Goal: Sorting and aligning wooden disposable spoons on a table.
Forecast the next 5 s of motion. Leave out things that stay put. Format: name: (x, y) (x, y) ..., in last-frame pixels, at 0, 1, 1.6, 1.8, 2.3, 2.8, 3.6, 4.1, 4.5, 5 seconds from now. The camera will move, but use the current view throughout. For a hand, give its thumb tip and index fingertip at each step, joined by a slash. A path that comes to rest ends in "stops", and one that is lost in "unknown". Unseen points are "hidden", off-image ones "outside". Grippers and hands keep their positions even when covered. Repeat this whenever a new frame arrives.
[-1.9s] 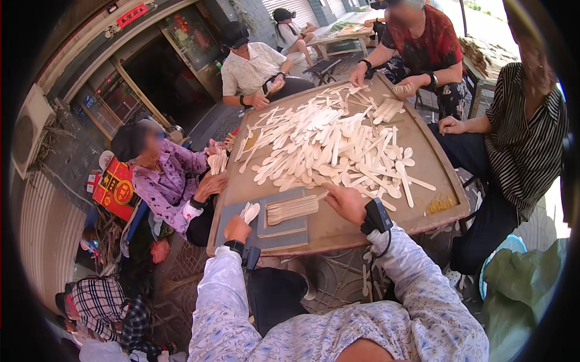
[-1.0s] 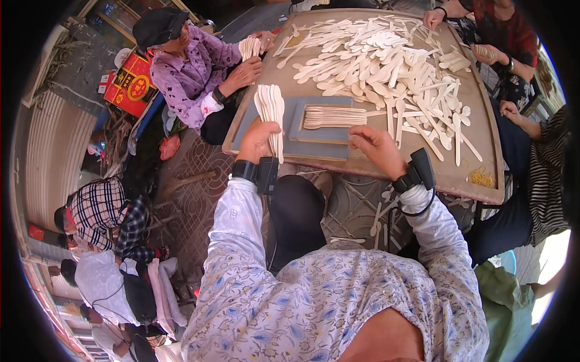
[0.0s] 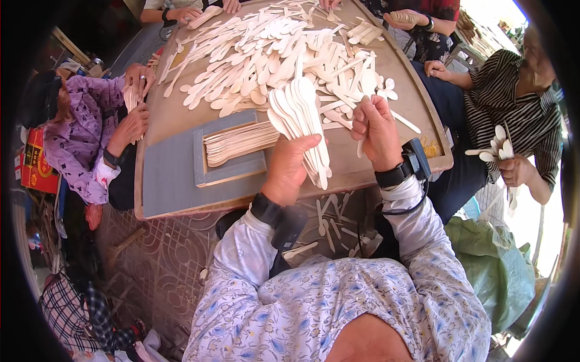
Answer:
small bunch of wooden spoons: (366, 104) (345, 114) (343, 111) (345, 111) (339, 115) (354, 111) (342, 116) (328, 125) (344, 116) (337, 112)
right hand: (360, 102)/(363, 106) (325, 118)/(331, 116) (326, 112)/(327, 112) (328, 110)/(329, 114) (323, 117)/(325, 116) (344, 104)/(339, 107) (325, 133)/(332, 133) (315, 147)/(323, 143) (328, 127)/(332, 127) (314, 125)/(320, 126)

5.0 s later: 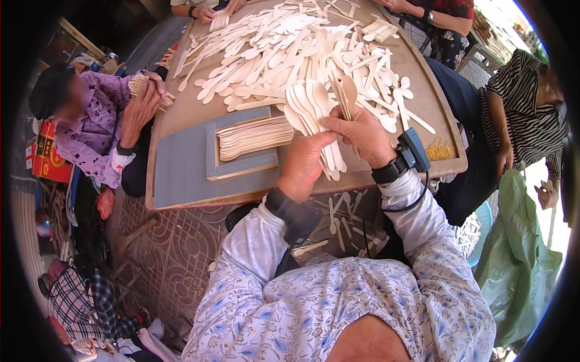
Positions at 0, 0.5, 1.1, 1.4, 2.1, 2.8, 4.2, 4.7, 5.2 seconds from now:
small bunch of wooden spoons: (349, 109) (365, 103) (361, 105) (375, 104) (361, 109) (351, 109) (350, 111) (377, 99) (345, 110)
right hand: (326, 121)/(332, 122) (349, 106)/(350, 112) (343, 110)/(346, 112) (360, 97)/(358, 97) (345, 113)/(346, 113) (330, 125)/(336, 127) (331, 121)/(339, 125) (361, 102)/(359, 103) (328, 128)/(334, 130)

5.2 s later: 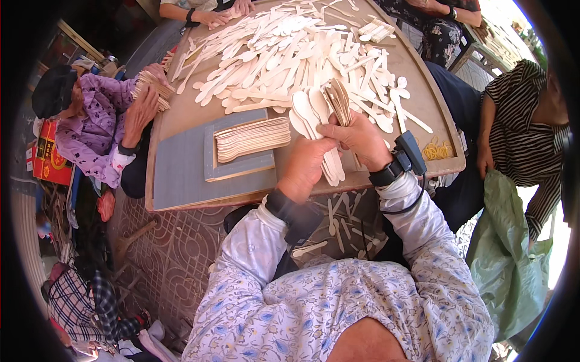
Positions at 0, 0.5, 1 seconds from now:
small bunch of wooden spoons: (342, 110) (374, 103) (339, 117)
left hand: (338, 136)/(334, 117) (326, 137)/(329, 123) (331, 148)/(334, 120)
right hand: (324, 128)/(331, 130) (352, 108)/(353, 111) (328, 134)/(333, 133)

